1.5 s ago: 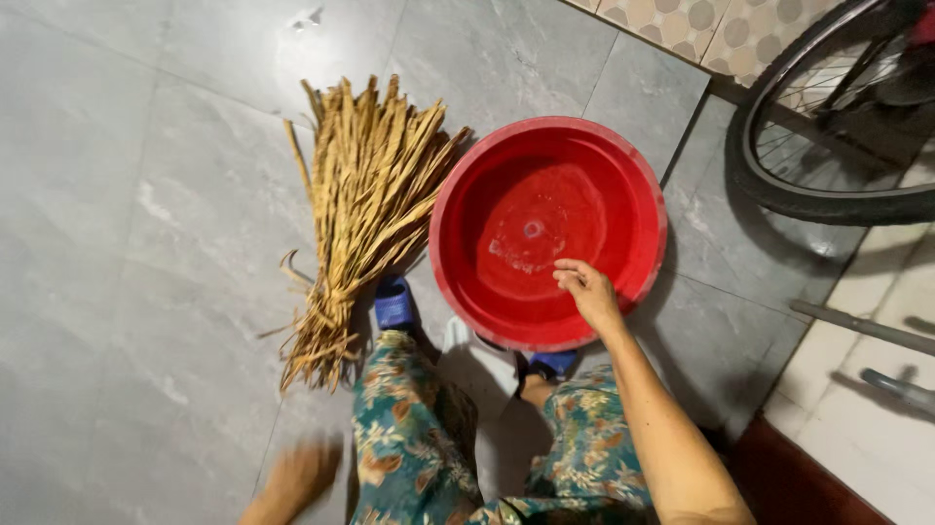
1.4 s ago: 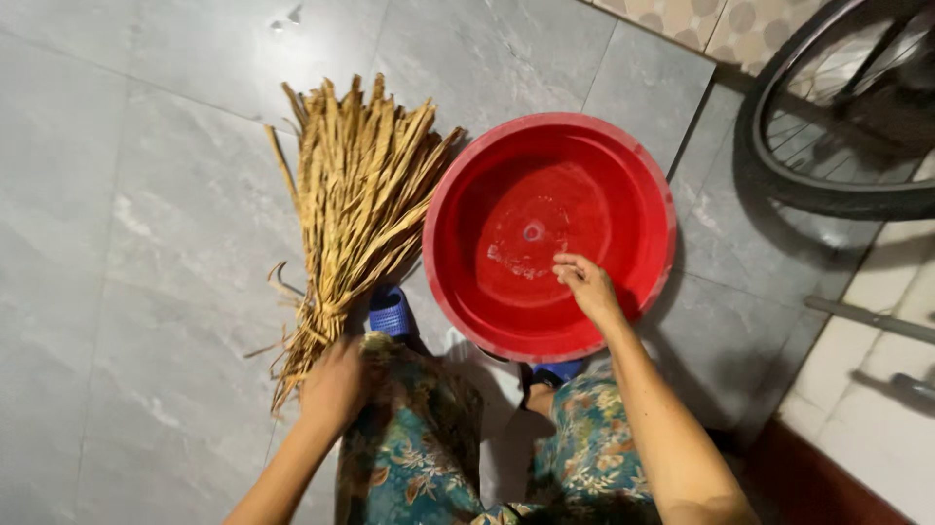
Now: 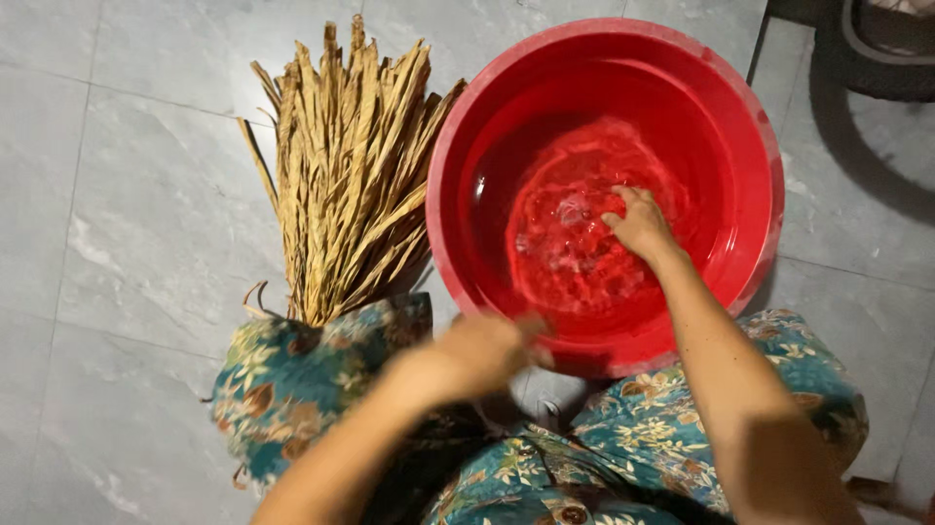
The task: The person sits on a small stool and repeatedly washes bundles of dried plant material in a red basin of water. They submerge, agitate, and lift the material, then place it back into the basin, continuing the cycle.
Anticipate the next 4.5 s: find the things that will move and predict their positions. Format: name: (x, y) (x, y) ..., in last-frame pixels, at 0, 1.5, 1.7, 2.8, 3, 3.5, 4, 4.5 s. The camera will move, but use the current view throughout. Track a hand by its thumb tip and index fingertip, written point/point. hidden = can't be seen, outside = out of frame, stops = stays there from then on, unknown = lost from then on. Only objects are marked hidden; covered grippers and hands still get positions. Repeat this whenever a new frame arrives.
large tied bundle of dried stalks: (339, 197) (228, 178) (234, 190) (227, 126) (301, 121) (386, 135) (392, 150) (399, 158)
left hand: (531, 361)/(537, 339) (36, 226)/(56, 187) (21, 244)/(56, 206) (207, 195)/(141, 169) (276, 163)/(257, 134) (421, 185)/(376, 102) (399, 149)/(334, 119) (428, 171)/(363, 91)
right hand: (603, 213)/(615, 180) (671, 242)/(677, 212) (667, 248)/(672, 218) (436, 243)/(429, 174) (380, 228)/(353, 157) (413, 197)/(410, 110) (437, 241)/(438, 210) (449, 257)/(443, 244)

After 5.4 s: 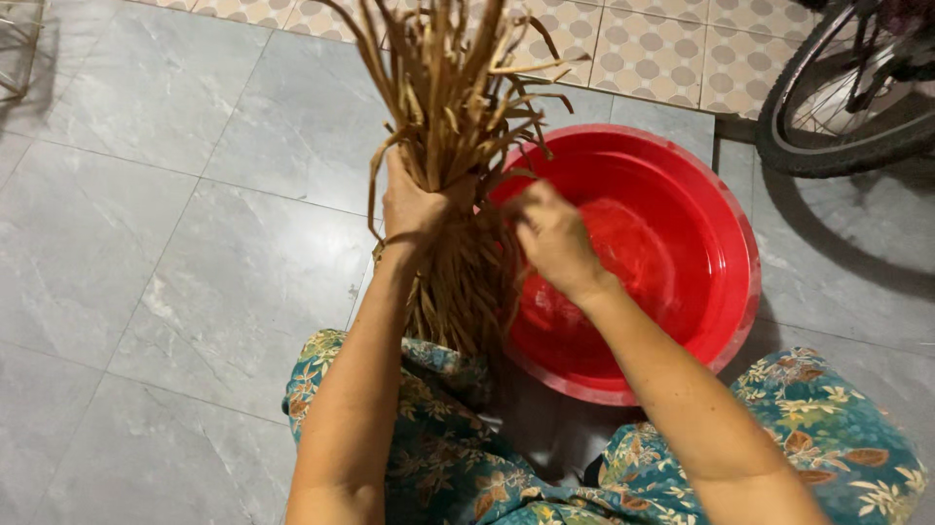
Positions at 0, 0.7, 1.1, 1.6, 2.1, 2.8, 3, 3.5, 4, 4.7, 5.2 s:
large tied bundle of dried stalks: (450, 204) (454, 209) (455, 222) (421, 205) (446, 212) (280, 135) (286, 196) (379, 288) (386, 290) (400, 288) (375, 306)
left hand: (468, 181)/(417, 150) (475, 189)/(390, 125) (475, 200)/(429, 158) (439, 185)/(422, 144) (462, 197)/(422, 148) (299, 160)/(284, 133) (218, 218)/(211, 195) (301, 383)/(301, 367) (427, 392)/(433, 380) (347, 383)/(328, 361) (319, 374)/(305, 354)
right hand: (519, 220)/(503, 213) (494, 233)/(491, 220) (469, 247)/(465, 226) (462, 219)/(452, 191) (458, 236)/(447, 212) (407, 43)/(392, 16) (340, 174)/(319, 172) (363, 316)/(372, 323) (364, 328)/(368, 334) (386, 330)/(393, 332) (416, 187)/(412, 199)

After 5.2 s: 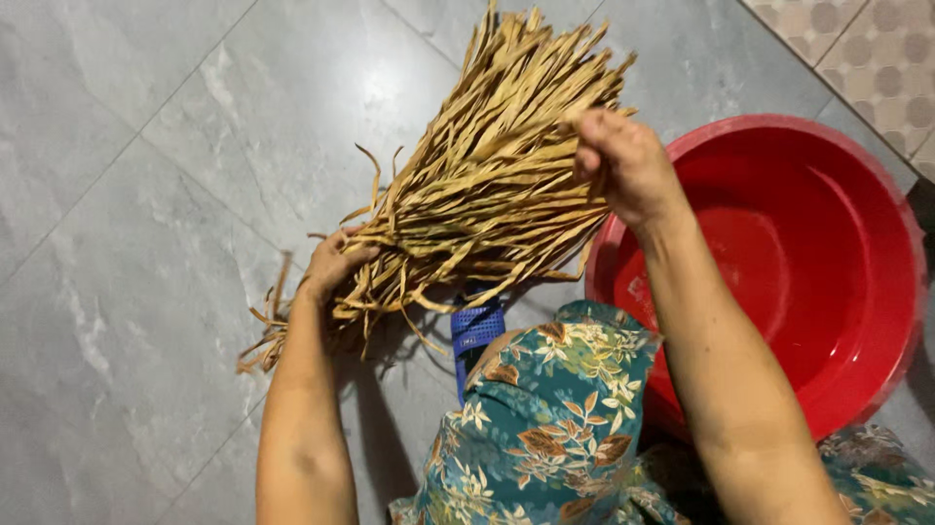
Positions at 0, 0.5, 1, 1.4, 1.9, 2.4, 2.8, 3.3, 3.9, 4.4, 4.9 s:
large tied bundle of dried stalks: (453, 204) (454, 144) stops
small bunch of dried stalks: hidden hidden hidden (497, 117) (790, 246) (795, 257) (768, 260) (701, 222) (714, 215) (719, 253) (730, 261)
left hand: (383, 247)/(375, 219) (365, 195)/(349, 161) (445, 196)/(446, 197) (420, 114)/(434, 105) (799, 247)/(766, 235) (823, 203)/outside (641, 290)/(655, 258) (632, 269)/(620, 257) (682, 280)/(674, 282) (694, 321)/(687, 323) (643, 250)/(642, 253)
right hand: (591, 125)/(575, 134) (774, 282)/(757, 299) (548, 352)/(533, 327) (565, 324)/(563, 294) (671, 285)/(835, 212) (750, 254)/(788, 250) (711, 250)/(697, 257) (660, 280)/(648, 280) (666, 241)/(655, 235) (714, 246)/(692, 246) (823, 306)/(780, 290)

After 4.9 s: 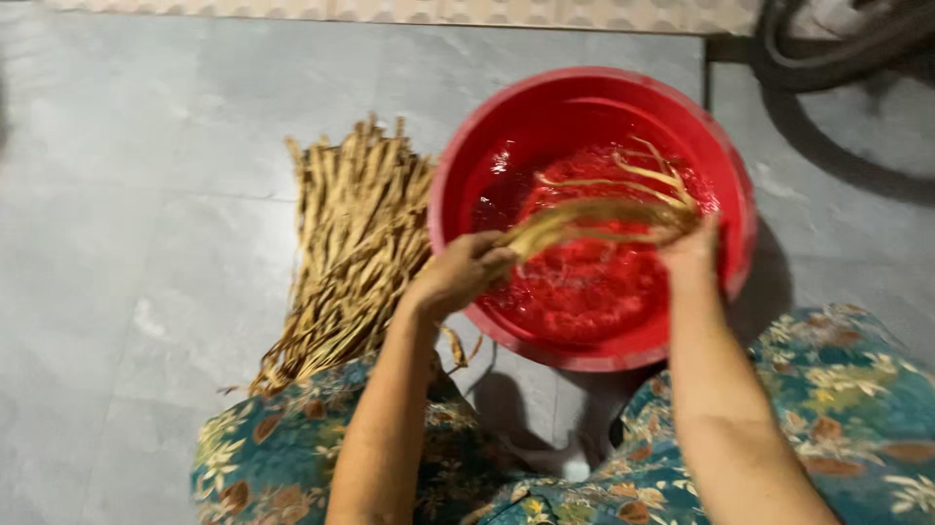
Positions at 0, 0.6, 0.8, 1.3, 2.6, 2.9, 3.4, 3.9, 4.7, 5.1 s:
small bunch of dried stalks: (606, 213) (591, 208) (581, 209) (586, 219) (589, 203) (613, 246) (541, 173) (575, 251) (533, 167) (568, 244)
left hand: (509, 256)/(517, 257) (525, 284)/(517, 278) (540, 282)/(542, 290) (552, 317)/(546, 323) (565, 298)/(558, 326) (542, 311)/(531, 338) (466, 250)/(480, 241) (555, 323)/(544, 354) (501, 264)/(510, 273) (566, 323)/(551, 342)
right hand: (722, 194)/(689, 202) (557, 264)/(553, 266) (537, 276)/(536, 278) (553, 279)/(546, 284) (551, 240)/(543, 246) (618, 203)/(600, 204) (636, 221)/(626, 236) (569, 242)/(562, 244) (570, 228)/(536, 248) (576, 250)/(566, 258)

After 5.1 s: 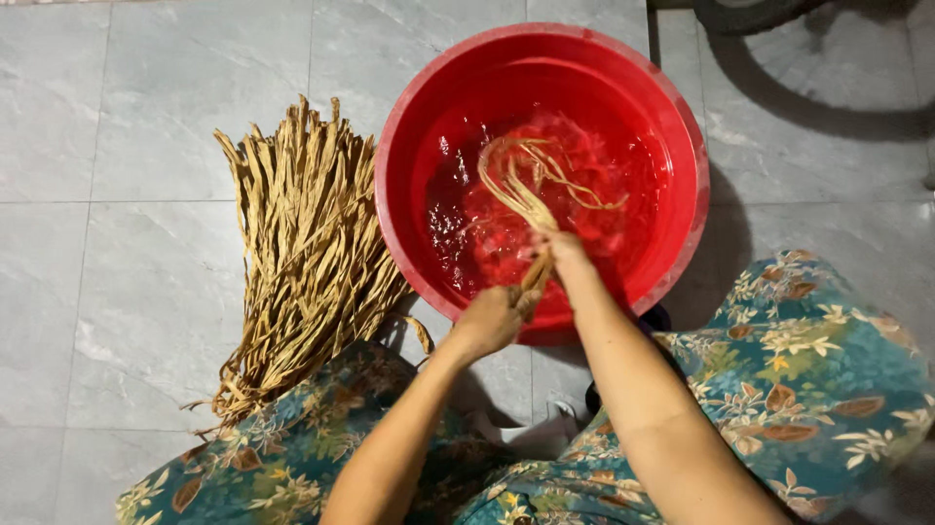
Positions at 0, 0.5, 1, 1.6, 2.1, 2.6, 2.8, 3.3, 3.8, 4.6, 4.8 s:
small bunch of dried stalks: (529, 211) (503, 186) (512, 165) (495, 139) (515, 173) (479, 171) (470, 159) (496, 194) (458, 182) (502, 205) (490, 217)
left hand: (533, 291)/(520, 312) (399, 243)/(418, 241) (520, 266)/(518, 286) (456, 229)/(466, 232) (485, 248)/(493, 253) (398, 239)/(412, 233) (435, 245)/(442, 253) (423, 270)/(439, 272) (390, 249)/(411, 229) (405, 295)/(417, 287) (341, 281)/(349, 265)
right hand: (538, 217)/(529, 227) (616, 174)/(597, 177) (494, 211)/(484, 219) (546, 164)/(508, 188) (536, 169)/(540, 179) (503, 176)/(489, 189) (450, 218)/(449, 242) (547, 153)/(541, 160) (492, 178)/(476, 211) (539, 159)/(539, 162) (619, 143)/(611, 147)

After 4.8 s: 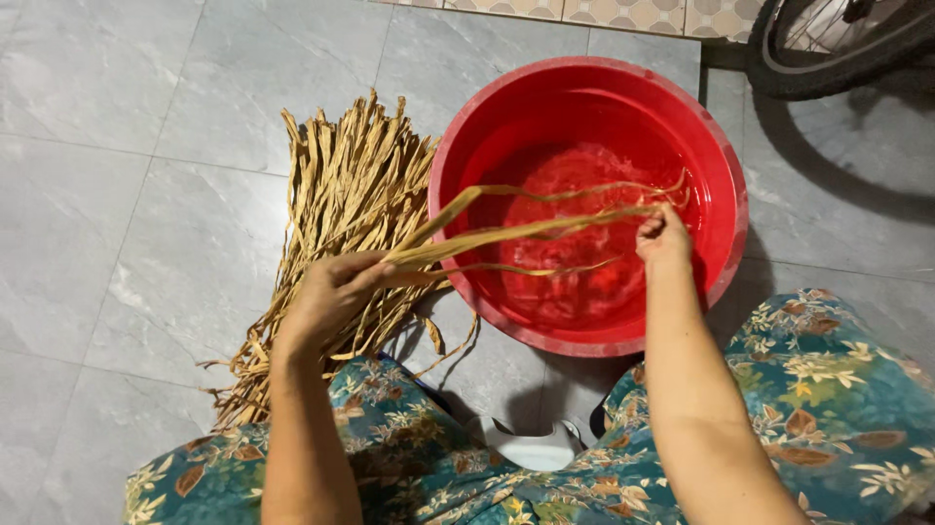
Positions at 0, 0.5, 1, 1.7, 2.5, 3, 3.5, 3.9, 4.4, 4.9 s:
small bunch of dried stalks: (533, 229) (524, 214) (519, 239) (551, 241) (532, 219) (556, 240) (510, 222) (532, 235) (508, 234) (492, 219)
left hand: (393, 260)/(400, 248) (476, 284)/(477, 269) (396, 263)/(410, 261) (443, 198)/(431, 173) (521, 241)/(524, 223) (539, 268)/(531, 276) (514, 238)/(518, 245) (520, 238)/(523, 262) (500, 231)/(511, 239) (489, 226)/(496, 223)
right hand: (662, 183)/(653, 185) (488, 222)/(484, 239) (653, 198)/(641, 196) (530, 229)/(528, 236) (512, 208)/(501, 210) (579, 163)/(567, 166) (504, 215)/(503, 208) (585, 162)/(568, 178) (526, 190)/(524, 208) (505, 212)/(504, 209)

